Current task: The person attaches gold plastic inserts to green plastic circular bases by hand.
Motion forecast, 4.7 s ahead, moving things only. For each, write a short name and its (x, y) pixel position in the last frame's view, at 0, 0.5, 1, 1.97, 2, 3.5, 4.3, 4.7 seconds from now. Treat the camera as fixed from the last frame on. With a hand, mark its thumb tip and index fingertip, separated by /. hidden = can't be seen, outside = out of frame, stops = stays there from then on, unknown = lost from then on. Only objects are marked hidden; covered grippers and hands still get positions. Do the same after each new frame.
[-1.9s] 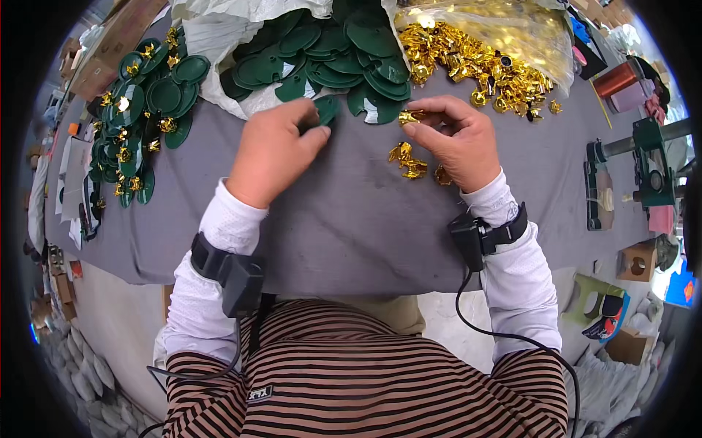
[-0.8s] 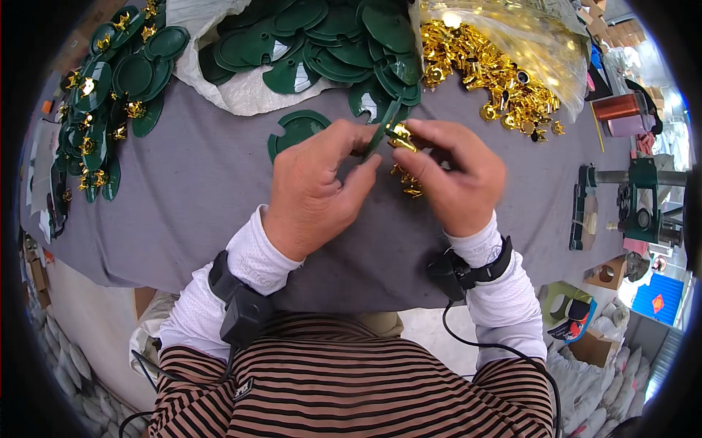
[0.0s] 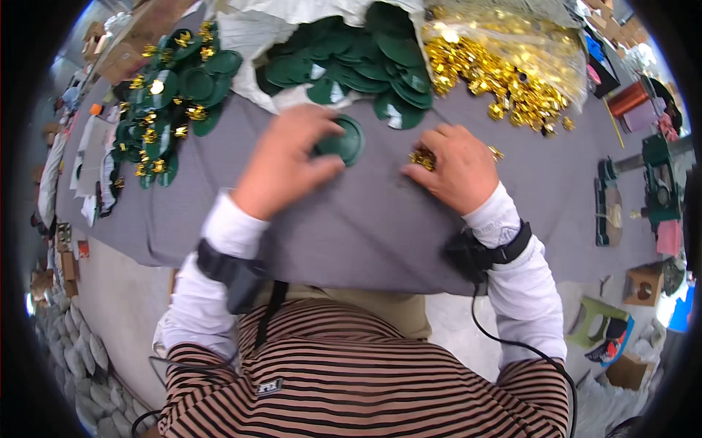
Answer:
green plastic circular base: (339, 140) (398, 120) (411, 127) hidden hidden hidden hidden hidden
gold plastic insert: (423, 159) (416, 137) (421, 144) hidden hidden hidden hidden hidden
gold plastic insert: hidden hidden hidden (435, 160) (435, 160) (315, 60) hidden hidden
green plastic circular base: (399, 107) (399, 107) (399, 107) (399, 107) (399, 107) (399, 107) (404, 121) (403, 130)
gold plastic insert: hidden hidden hidden hidden hidden hidden (458, 146) (424, 132)
left hand: (327, 159)/(335, 129) (392, 122)/(393, 114) (402, 149)/(402, 133) (366, 82)/(377, 66) (387, 94)/(407, 82) (293, 75)/(285, 75) (405, 134)/(389, 100) (407, 146)/(400, 126)
right hand: (415, 168)/(424, 147) (430, 142)/(424, 126) (431, 146)/(428, 132) (446, 150)/(448, 135) (434, 165)/(439, 147) (465, 171)/(469, 147) (449, 162)/(448, 147) (430, 152)/(430, 129)

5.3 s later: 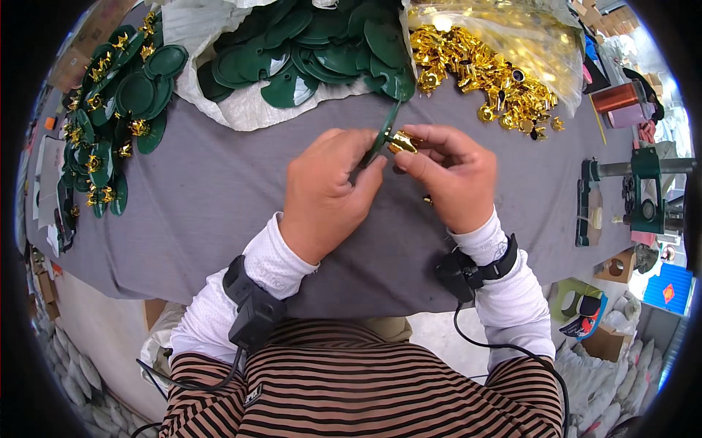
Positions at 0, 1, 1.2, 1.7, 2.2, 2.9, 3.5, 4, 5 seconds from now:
green plastic circular base: (383, 136) hidden hidden (154, 141) stops
gold plastic insert: (401, 143) hidden hidden (146, 139) stops
bunch of green plastic bases: hidden (293, 55) (293, 52) (303, 84) (293, 115) (291, 122) (291, 61) stops
gold plastic insert: (429, 199) (429, 199) (429, 199) (429, 199) (446, 179) (466, 154) (427, 141) (383, 176) hidden
left hand: (377, 159)/(372, 138) (257, 35)/(243, 29) (262, 20)/(240, 28) (290, 63)/(266, 59) (203, 128)/(201, 107) (307, 158)/(296, 128) (353, 182)/(356, 149) (359, 182)/(360, 157) (160, 88)/(139, 68)
right hand: (401, 159)/(406, 131) (404, 149)/(404, 135) (407, 145)/(405, 134) (407, 142)/(404, 132) (434, 134)/(429, 125) (461, 170)/(469, 145) (426, 155)/(429, 130) (385, 186)/(386, 159) (473, 112)/(478, 103)

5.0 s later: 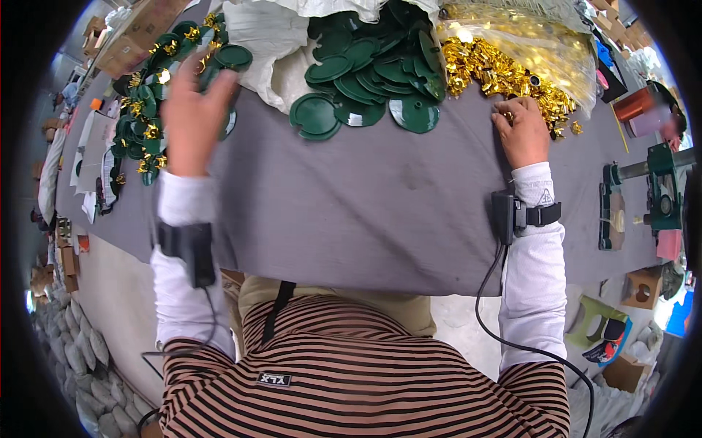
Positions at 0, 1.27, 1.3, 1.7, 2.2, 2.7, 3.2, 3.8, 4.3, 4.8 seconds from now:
bunch of green plastic bases: (340, 93) (340, 93) (340, 93) (340, 93) (340, 93) (340, 93) (340, 93) (340, 93) (359, 61) (376, 98)
green plastic circular base: (315, 116) (416, 127) (413, 124) hidden hidden hidden hidden hidden hidden hidden
green plastic circular base: hidden (355, 96) (355, 96) (355, 96) (380, 107) (411, 119) (411, 125) hidden hidden hidden
gold plastic insert: hidden hidden hidden (445, 128) (446, 128) (423, 134) (426, 134) hidden hidden hidden
gold plastic insert: hidden hidden hidden hidden hidden hidden hidden hidden (482, 121) (495, 115)
left hand: (229, 73)/(209, 55) (410, 145)/(413, 126) (407, 144)/(409, 127) (211, 60)/(196, 34) (377, 107)/(376, 96) (412, 141)/(405, 128) (403, 141)/(402, 121) (227, 91)/(219, 66) (365, 79)/(344, 60) (348, 110)/(344, 93)
right hand: (497, 116)/(502, 108) (430, 140)/(431, 126) (430, 139)/(429, 126) (458, 130)/(452, 103) (448, 136)/(445, 114) (429, 145)/(430, 126) (445, 133)/(448, 113) (489, 104)/(506, 89) (480, 126)/(485, 111) (507, 103)/(477, 96)

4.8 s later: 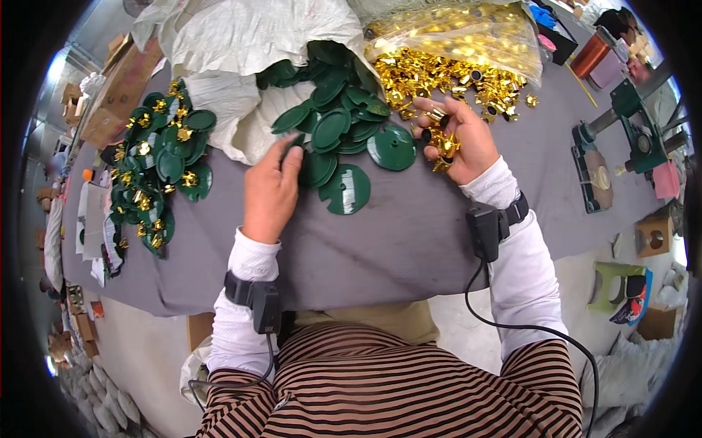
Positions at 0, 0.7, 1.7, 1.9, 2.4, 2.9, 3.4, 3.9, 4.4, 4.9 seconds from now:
bunch of green plastic bases: (320, 134) (335, 129) stops
green plastic circular base: hidden (360, 139) (352, 134) (203, 98) hidden hidden hidden hidden hidden hidden
gold plastic insert: (438, 116) (383, 133) (370, 138) (215, 94) hidden hidden hidden hidden hidden hidden
green plastic circular base: hidden hidden hidden (285, 130) (264, 127) (354, 138) (365, 141) (363, 145) (158, 107) hidden
gold plastic insert: hidden hidden hidden (427, 130) (407, 140) (405, 132) (377, 159) (379, 154) (171, 101) hidden
gold plastic insert: hidden hidden hidden (437, 164) (419, 191) stops
gold plastic insert: hidden hidden hidden (453, 143) (438, 156) (423, 170) (423, 170) (423, 170) (423, 170) hidden
left hand: (299, 150)/(295, 136) (366, 149)/(366, 134) (350, 155)/(343, 135) (204, 109)/(199, 105) (271, 127)/(263, 102) (342, 141)/(332, 132) (362, 155)/(356, 140) (364, 165)/(357, 145) (155, 110)/(150, 107) (299, 129)/(295, 120)
right hand: (444, 101)/(416, 103) (382, 153)/(384, 139) (390, 135)/(390, 151) (441, 111)/(420, 107) (404, 135)/(397, 122) (412, 133)/(411, 124) (391, 157)/(387, 149) (388, 155)/(387, 145) (422, 176)/(425, 157) (423, 192)/(412, 180)

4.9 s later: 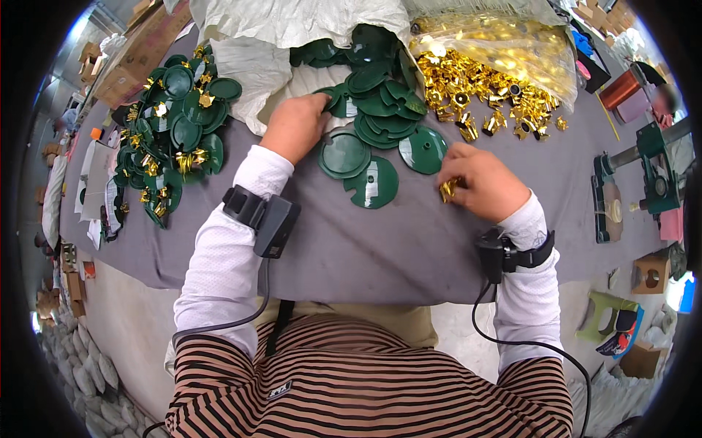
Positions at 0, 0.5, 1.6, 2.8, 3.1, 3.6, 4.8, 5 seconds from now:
green plastic circular base: (326, 100) (406, 134) (415, 136) (414, 144) (379, 125) hidden hidden hidden
gold plastic insert: (448, 191) (420, 154) (425, 162) (432, 150) (394, 130) hidden hidden hidden
green plastic circular base: (422, 150) (422, 150) (422, 150) (422, 150) (422, 150) (432, 153) (406, 136) (398, 147)
gold plastic insert: hidden hidden hidden (427, 172) (435, 157) (482, 119) (420, 155) (413, 159)
left hand: (330, 113)/(327, 102) (395, 147)/(392, 136) (413, 161)/(405, 138) (408, 177)/(406, 149) (365, 135)/(356, 117) (415, 152)/(438, 130) (405, 160)/(398, 152) (404, 167)/(393, 155)
right hand: (449, 197)/(440, 183) (425, 164)/(424, 139) (435, 167)/(437, 166) (439, 146)/(432, 143) (444, 123)/(430, 129) (474, 116)/(469, 96) (432, 161)/(424, 145) (428, 170)/(419, 159)

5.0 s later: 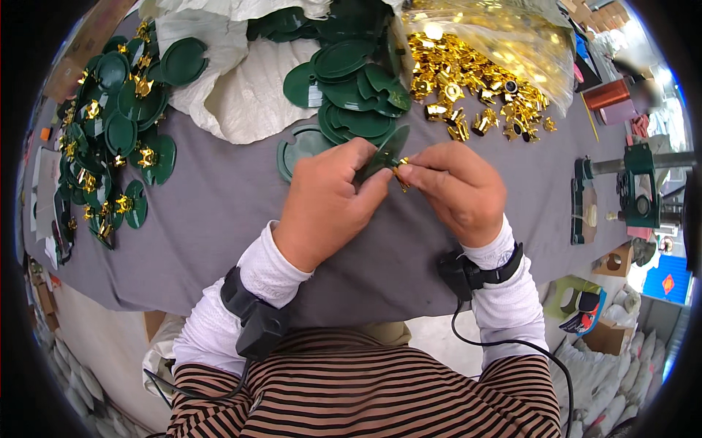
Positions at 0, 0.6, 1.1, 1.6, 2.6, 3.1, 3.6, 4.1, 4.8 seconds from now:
gold plastic insert: (403, 173) (393, 154) hidden hidden hidden hidden hidden hidden hidden
green plastic circular base: hidden hidden hidden (355, 76) (415, 126) (354, 121) hidden hidden hidden
gold plastic insert: hidden hidden hidden (436, 109) (427, 140) (372, 131) hidden hidden hidden
green plastic circular base: (304, 153) (304, 153) (304, 153) hidden hidden hidden (313, 156) (369, 125) (373, 136)
gold plastic insert: hidden hidden hidden hidden hidden (402, 168) (428, 136) (406, 149) (395, 139)
left hand: (385, 176)/(372, 159) (376, 166)/(368, 148) (213, 55)/(205, 37) (361, 86)/(352, 71) (397, 157)/(400, 132) (339, 140)/(341, 112) (297, 187)/(313, 152) (363, 132)/(361, 120) (364, 156)/(361, 127)
right hand: (415, 179)/(407, 169) (400, 158)/(396, 142) (424, 119)/(429, 102) (444, 125)/(454, 107) (426, 156)/(432, 131) (416, 157)/(398, 135) (449, 133)/(431, 120) (402, 168)/(413, 140) (410, 153)/(414, 126)

